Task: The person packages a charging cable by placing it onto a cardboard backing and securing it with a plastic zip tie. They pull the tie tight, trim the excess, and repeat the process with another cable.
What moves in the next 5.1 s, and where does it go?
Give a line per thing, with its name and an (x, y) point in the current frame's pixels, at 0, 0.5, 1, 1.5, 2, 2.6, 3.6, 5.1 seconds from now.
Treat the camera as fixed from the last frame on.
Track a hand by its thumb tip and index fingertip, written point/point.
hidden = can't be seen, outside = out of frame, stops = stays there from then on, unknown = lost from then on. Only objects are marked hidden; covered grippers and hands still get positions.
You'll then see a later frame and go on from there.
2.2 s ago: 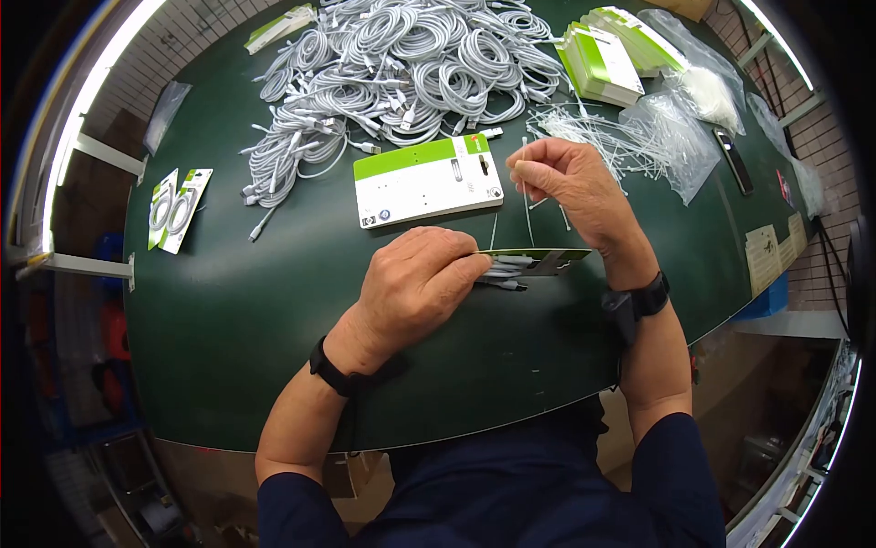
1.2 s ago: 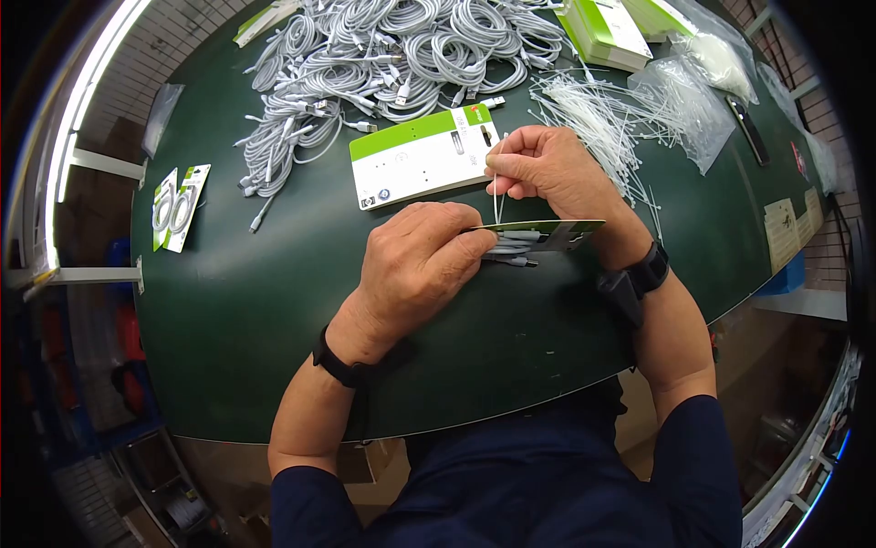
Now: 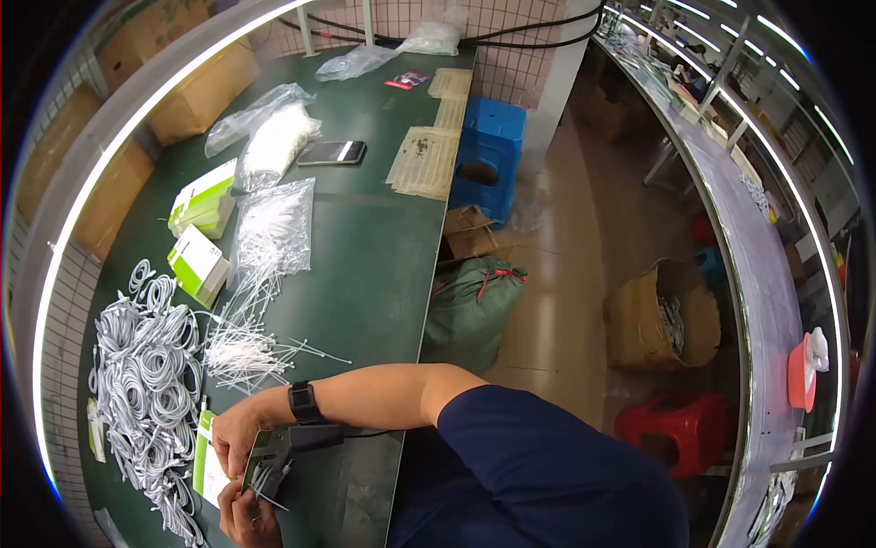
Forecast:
green and white card with coiled cable: (266, 479) (268, 479) (260, 485) (257, 498) (256, 500) (260, 496) (263, 495) (243, 506)
white zip tie: hidden hidden (204, 447) (218, 486) (217, 481) (215, 476) (212, 471) (224, 506)
left hand: (254, 500)/(247, 497) (258, 504)/(249, 498) (247, 501)/(242, 496) (245, 496)/(241, 488) (244, 498)/(240, 492) (245, 495)/(241, 491) (251, 496)/(245, 490) (228, 506)/(223, 494)
right hand: (243, 480)/(237, 479) (247, 486)/(239, 480) (210, 446)/(203, 441) (242, 487)/(222, 483) (242, 483)/(223, 484) (220, 480)/(217, 476) (213, 473)/(210, 470) (233, 499)/(217, 509)

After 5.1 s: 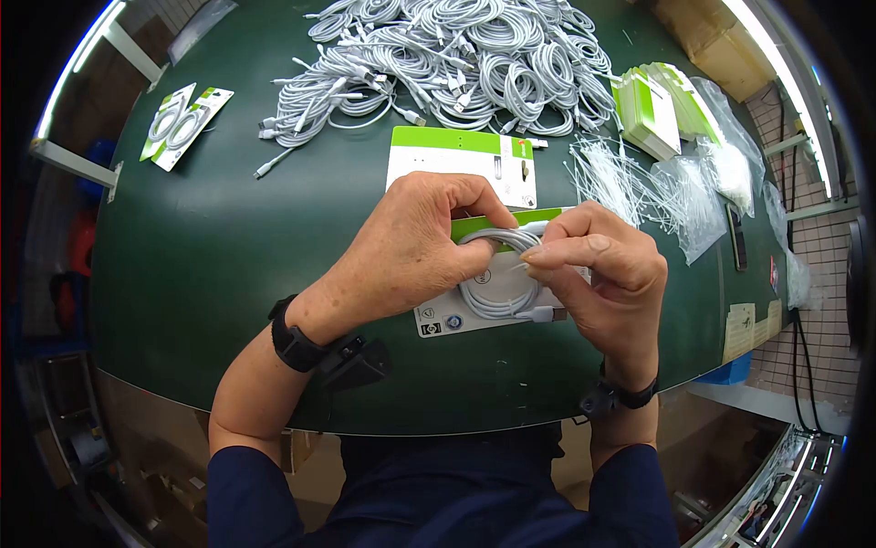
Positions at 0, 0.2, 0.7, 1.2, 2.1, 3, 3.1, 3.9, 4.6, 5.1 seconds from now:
white zip tie: (523, 260) (526, 252) (517, 257) (516, 253) (516, 245) (525, 249) (520, 259) (511, 254) (508, 247) (515, 256)
right hand: (533, 271)/(528, 256) (530, 266)/(524, 259) (518, 283)/(512, 283) (520, 275)/(508, 275) (520, 266)/(514, 261) (530, 255)/(537, 263) (525, 264)/(532, 273) (515, 269)/(517, 268) (507, 268)/(505, 265) (539, 245)/(542, 239)

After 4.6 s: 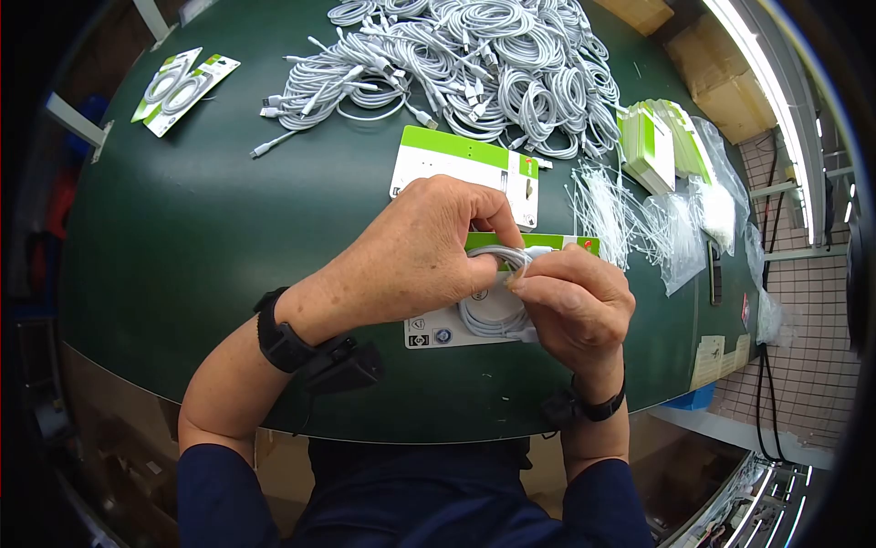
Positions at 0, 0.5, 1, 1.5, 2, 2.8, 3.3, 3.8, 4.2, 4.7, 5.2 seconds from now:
green and white card with coiled cable: (495, 290) (513, 300) (539, 305) (550, 318) (544, 322) (533, 313) (532, 304) (527, 177) (533, 204) (531, 209) (518, 219)
white zip tie: (521, 267) (531, 278) (520, 289) (516, 318) (519, 325) (526, 264) (520, 257) hidden hidden hidden hidden
left hand: (485, 261)/(503, 247) (493, 271)/(511, 261) (493, 278)/(534, 270) (506, 295)/(545, 301) (503, 298)/(546, 305) (511, 322)/(541, 296) (507, 299)/(534, 286) (500, 185)/(492, 153) (510, 203)/(508, 186) (512, 220)/(515, 193) (514, 239)/(506, 208)
right hand: (515, 287)/(519, 285) (553, 269)/(561, 266) (571, 285)/(548, 250) (529, 266)/(512, 278) (531, 254)/(530, 273) (529, 229)/(525, 249) (526, 223)/(522, 244) (621, 200)/(588, 184) (561, 224)/(546, 207) (534, 231)/(613, 175) (534, 237)/(542, 202)

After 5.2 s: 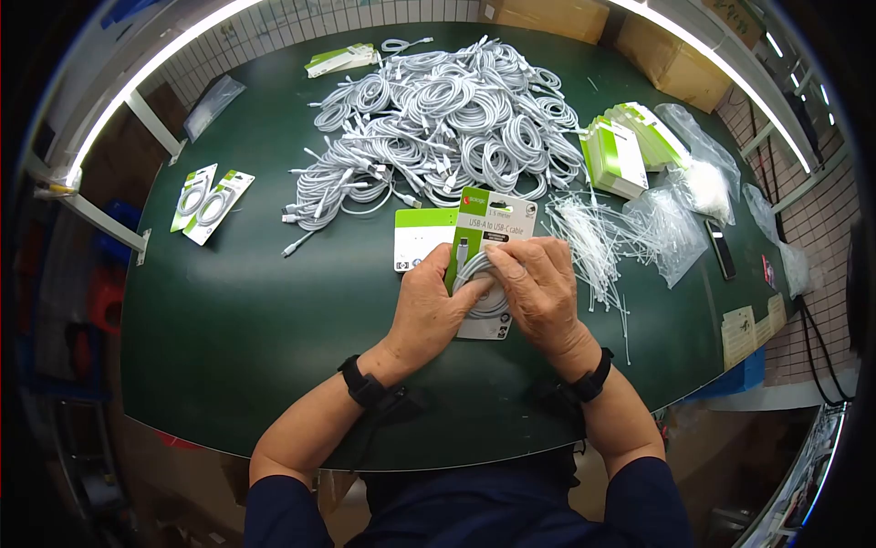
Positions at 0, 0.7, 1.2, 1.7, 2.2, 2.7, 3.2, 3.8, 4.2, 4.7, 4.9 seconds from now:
green and white card with coiled cable: (485, 264) (489, 267) (489, 261) (488, 301) (484, 262) (459, 226) (454, 223) (452, 221) (455, 223) (480, 249) (483, 245)
white zip tie: hidden hidden hidden hidden hidden (557, 272) (550, 276) (525, 272) (543, 249) (560, 250) (564, 249)
left hand: (487, 281)/(477, 258) (493, 283)/(479, 262) (471, 272)/(472, 241) (479, 307)/(485, 282) (477, 259)/(465, 229) (444, 233)/(437, 203) (452, 236)/(434, 221) (451, 235)/(432, 217) (451, 241)/(435, 220) (474, 268)/(476, 241) (475, 274)/(482, 245)
right hand: (501, 275)/(493, 247) (496, 272)/(502, 263) (531, 251)/(539, 234) (497, 315)/(489, 264) (498, 279)/(507, 255) (561, 243)/(560, 234) (547, 277)/(549, 270) (527, 272)/(532, 264) (538, 244)/(545, 233) (565, 221)/(566, 223) (566, 225)/(565, 224)

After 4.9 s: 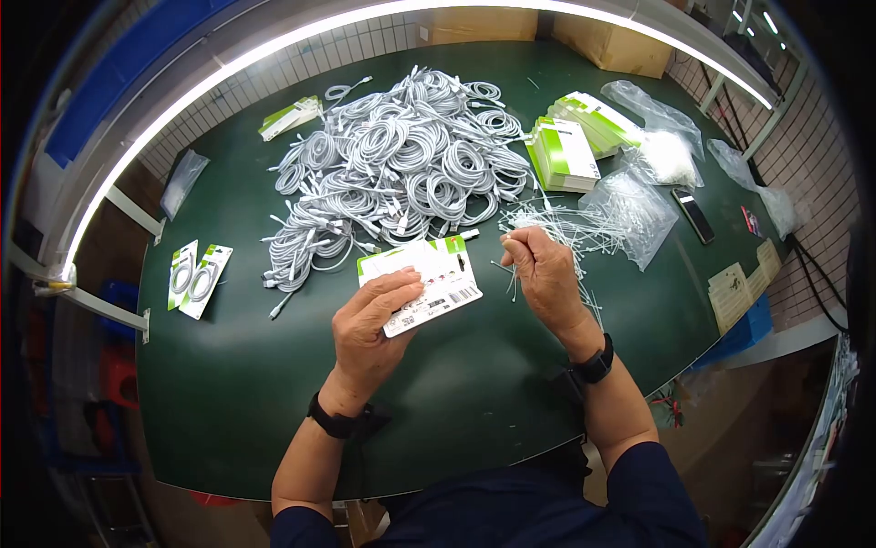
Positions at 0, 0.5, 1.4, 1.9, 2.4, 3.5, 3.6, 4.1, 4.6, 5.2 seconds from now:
green and white card with coiled cable: (424, 285) (418, 293) (412, 291) (421, 316) (449, 327) (442, 317) (441, 317) (437, 312) (444, 321) (450, 325)
white zip tie: (506, 269) (489, 305) (479, 317) (467, 331) (449, 358) (456, 333) (455, 340) (465, 341) (458, 332) (464, 302)
left hand: (424, 312)/(422, 287) (436, 322)/(414, 313) (431, 322)/(410, 313) (435, 342)/(434, 330) (437, 326)/(438, 315) (431, 316)/(432, 285) (429, 314)/(430, 280) (421, 308)/(421, 276) (431, 310)/(436, 286) (439, 314)/(440, 288)
right hand: (507, 244)/(507, 243) (503, 317)/(505, 305) (476, 331)/(478, 317) (466, 341)/(458, 328) (484, 309)/(488, 267) (453, 319)/(450, 317) (451, 326)/(450, 325) (447, 343)/(461, 341) (451, 335)/(467, 331) (472, 319)/(455, 309)

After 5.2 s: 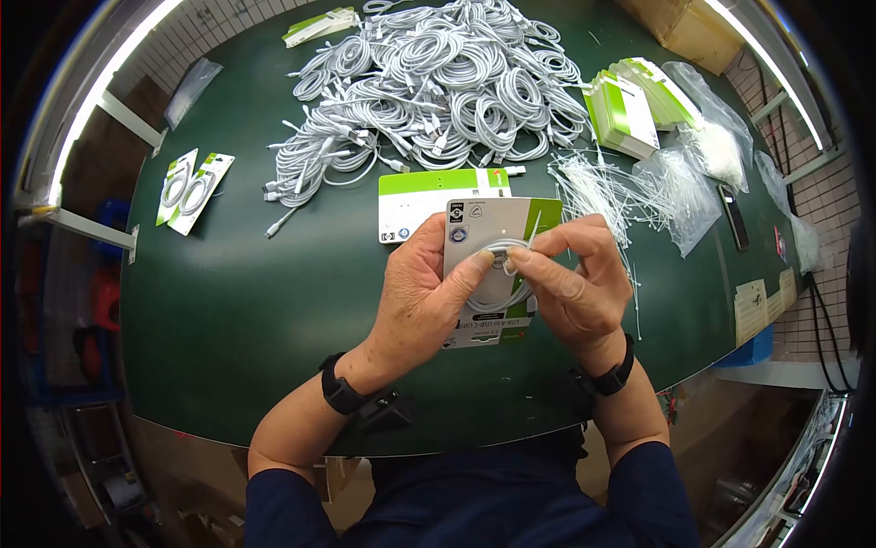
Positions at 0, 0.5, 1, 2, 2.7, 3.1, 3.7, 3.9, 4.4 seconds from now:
green and white card with coiled cable: (497, 271) (495, 268) (496, 269) (496, 273) (496, 276) (513, 293) (518, 302) (515, 301) (490, 301)
white zip tie: (526, 247) (508, 261) (508, 262) (500, 258) (503, 262) (520, 286) (523, 289) (517, 285) (520, 225)
left hand: (487, 255)/(492, 224) (483, 255)/(490, 219) (487, 256)/(492, 222) (489, 262)/(491, 224) (490, 260)/(493, 221) (508, 287)/(513, 248) (510, 297)/(517, 254) (509, 292)/(515, 253) (499, 272)/(489, 242)
right hand: (524, 269)/(515, 252) (518, 271)/(510, 259) (518, 265)/(514, 255) (512, 261)/(508, 249) (573, 208)/(573, 189) (526, 243)/(512, 246) (521, 234)/(516, 241) (520, 225)/(518, 231) (531, 206)/(530, 211)

